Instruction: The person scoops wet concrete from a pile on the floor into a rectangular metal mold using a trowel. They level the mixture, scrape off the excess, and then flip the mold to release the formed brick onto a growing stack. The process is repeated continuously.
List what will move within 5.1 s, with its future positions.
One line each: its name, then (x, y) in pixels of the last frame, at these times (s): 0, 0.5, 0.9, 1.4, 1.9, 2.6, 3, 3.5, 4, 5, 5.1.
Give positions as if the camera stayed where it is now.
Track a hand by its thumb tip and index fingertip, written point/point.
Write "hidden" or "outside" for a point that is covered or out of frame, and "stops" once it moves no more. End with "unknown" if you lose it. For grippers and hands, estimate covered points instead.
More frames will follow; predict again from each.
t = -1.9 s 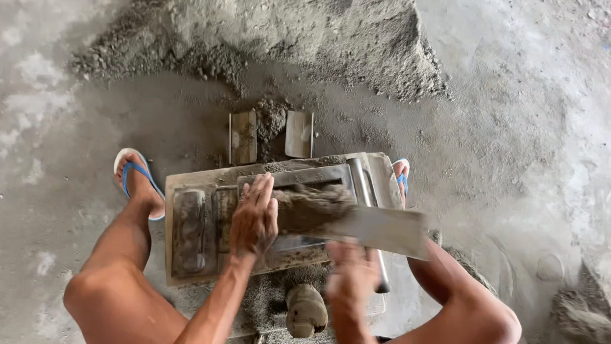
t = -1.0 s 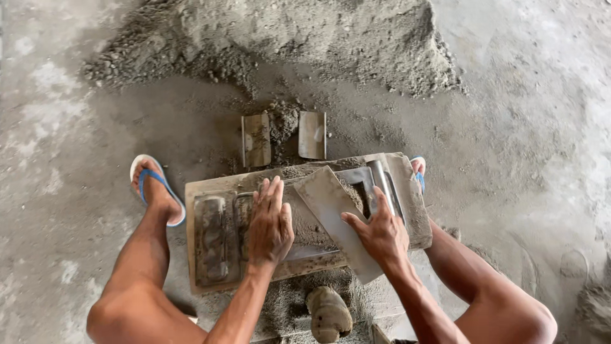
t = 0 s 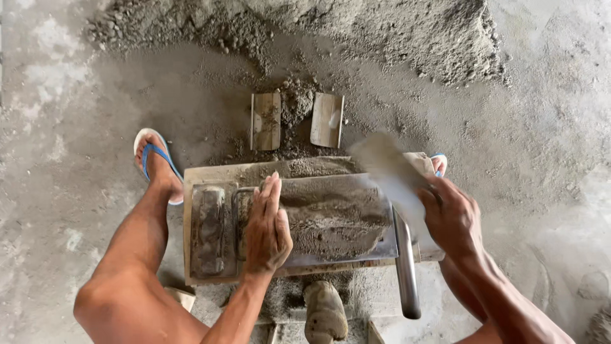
flat rectangular metal scraper plate: (396, 186) (323, 213) (310, 232) (358, 214) (392, 193) (394, 230) (268, 237) (549, 229) (553, 265) hidden hidden
left hand: (281, 216)/(281, 185) (189, 236)/(192, 198) (264, 220)/(265, 190) (288, 216)/(289, 186) (289, 216)/(288, 185) (290, 225)/(283, 193) (240, 220)/(263, 189) (514, 179)/(513, 180) outside/(580, 254) (243, 217)/(234, 206) (227, 227)/(195, 224)
right hand: (408, 197)/(405, 196) (324, 229)/(336, 224) (315, 241)/(342, 215) (368, 214)/(396, 175) (406, 196)/(426, 206) (402, 252)/(407, 233) (278, 256)/(277, 247) (558, 260)/(553, 241) (532, 291)/(550, 277) (301, 225)/(304, 230) (275, 230)/(275, 227)

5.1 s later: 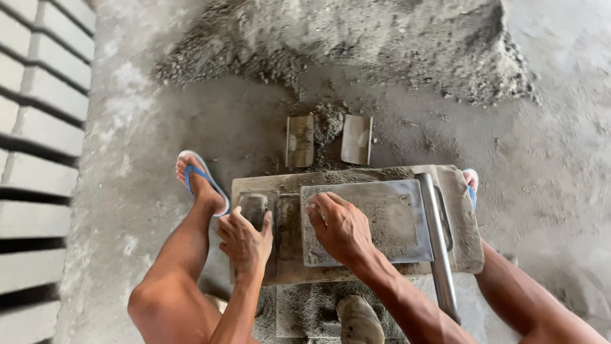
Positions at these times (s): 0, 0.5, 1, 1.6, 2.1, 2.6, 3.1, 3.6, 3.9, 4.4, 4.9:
metal press lid with thick handle: (253, 225) (239, 228) (363, 222) (362, 224) (359, 220) (357, 216) (357, 216) (350, 224) (351, 223) (355, 225) (358, 221)
steel rod: (438, 247) (438, 247) (432, 247) (440, 262) (433, 234) (391, 262) (406, 231) (389, 259) (420, 237) (383, 271) (396, 259)
left hand: (268, 220)/(241, 216) (258, 222)/(233, 224) (392, 244)/(375, 213) (400, 241)/(391, 198) (374, 256)/(357, 201) (354, 265)/(334, 204) (353, 258)/(334, 206) stops
right hand: (314, 214)/(313, 213) (472, 238)/(472, 232) (448, 245)/(439, 250) (451, 264)/(457, 251) (429, 241)/(421, 246) (380, 241)/(373, 258) (389, 243)/(389, 252) (380, 230)/(373, 241) (395, 258)/(399, 258) (370, 252)/(368, 263) (383, 245)/(384, 261)

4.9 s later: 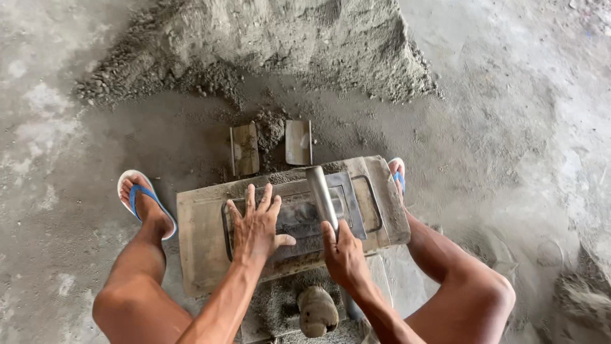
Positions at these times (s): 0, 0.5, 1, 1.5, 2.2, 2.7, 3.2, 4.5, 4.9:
rectangular metal brick mold with handles: (304, 216) (304, 216) (304, 216) (307, 227) (330, 307) (328, 317) (316, 300) stops
metal press lid with thick handle: (302, 214) (304, 210) (305, 214) (305, 214) (332, 307) outside (336, 329) (178, 238) (193, 230)
steel rod: (334, 239) (330, 251) (370, 243) (387, 206) (384, 201) stops
gray concrete brick: hidden hidden hidden hidden hidden (338, 338) (329, 313) stops
left hand: (297, 250)/(278, 203) (300, 249)/(279, 201) (260, 206)/(247, 194) (230, 204)/(236, 216) (258, 262)/(260, 278) (262, 309)/(265, 313) (268, 299)/(268, 314) (189, 225)/(161, 232) (205, 221)/(181, 226)
right hand: (322, 228)/(326, 243) (321, 238)/(319, 255) (360, 224)/(355, 243) (380, 204)/(392, 204) (406, 278)/(397, 277) (386, 278)/(380, 291) (395, 281)/(386, 280) (243, 284)/(224, 278) (237, 196)/(228, 180)

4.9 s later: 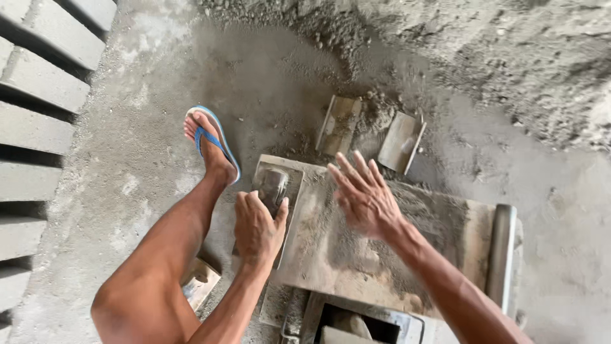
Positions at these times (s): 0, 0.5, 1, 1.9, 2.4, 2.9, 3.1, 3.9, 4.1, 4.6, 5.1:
metal press lid with thick handle: (269, 210) (312, 231) stops
gray concrete brick: outside outside (347, 278) hidden outside hidden hidden outside outside outside hidden
left hand: (287, 209)/(259, 202) (190, 293)/(235, 284) (147, 333)/(233, 314) unknown
right hand: (338, 200)/(332, 173) (550, 283)/(512, 253) (422, 287)/(404, 317) unknown

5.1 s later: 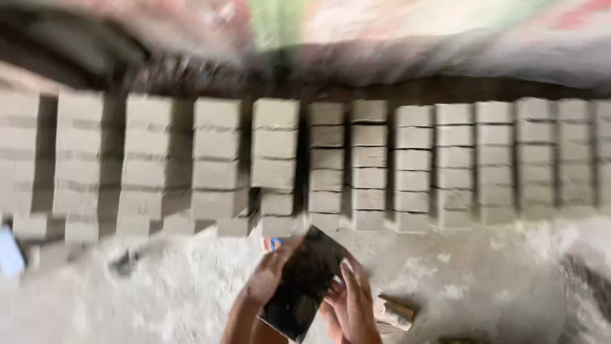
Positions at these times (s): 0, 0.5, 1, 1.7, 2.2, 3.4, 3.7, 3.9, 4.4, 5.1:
black rectangular base plate: (303, 284) outside outside outside outside outside outside outside outside hidden
left hand: (283, 255)/(303, 244) outside outside outside outside outside outside outside outside outside
right hand: (346, 270)/(344, 256) outside outside outside outside outside outside outside outside outside

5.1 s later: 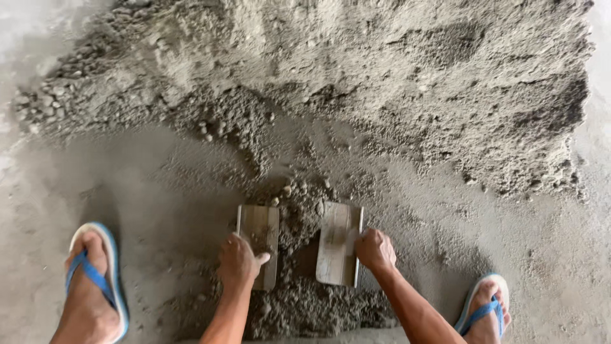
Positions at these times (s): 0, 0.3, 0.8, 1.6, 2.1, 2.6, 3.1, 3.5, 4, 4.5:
small metal scoop plate with rolled edge: (258, 246) (195, 189) (220, 136) (231, 252) (203, 287) (256, 270) (268, 288) outside outside outside
small metal scoop plate with rolled edge: (340, 244) (359, 174) (348, 112) (380, 242) (339, 263) (323, 262) (348, 278) outside hidden outside
left hand: (271, 262)/(232, 240) (196, 187)/(191, 197) (218, 136)/(213, 131) (234, 274)/(229, 275) (208, 292)/(194, 305) (257, 294)/(257, 290) (275, 316)/(271, 314) outside outside outside
right hand: (368, 244)/(363, 258) (379, 177)/(370, 173) (367, 117)/(358, 108) (396, 258)/(393, 241) (352, 273)/(356, 287) (333, 288)/(333, 292) (355, 319)/(340, 304) outside outside outside

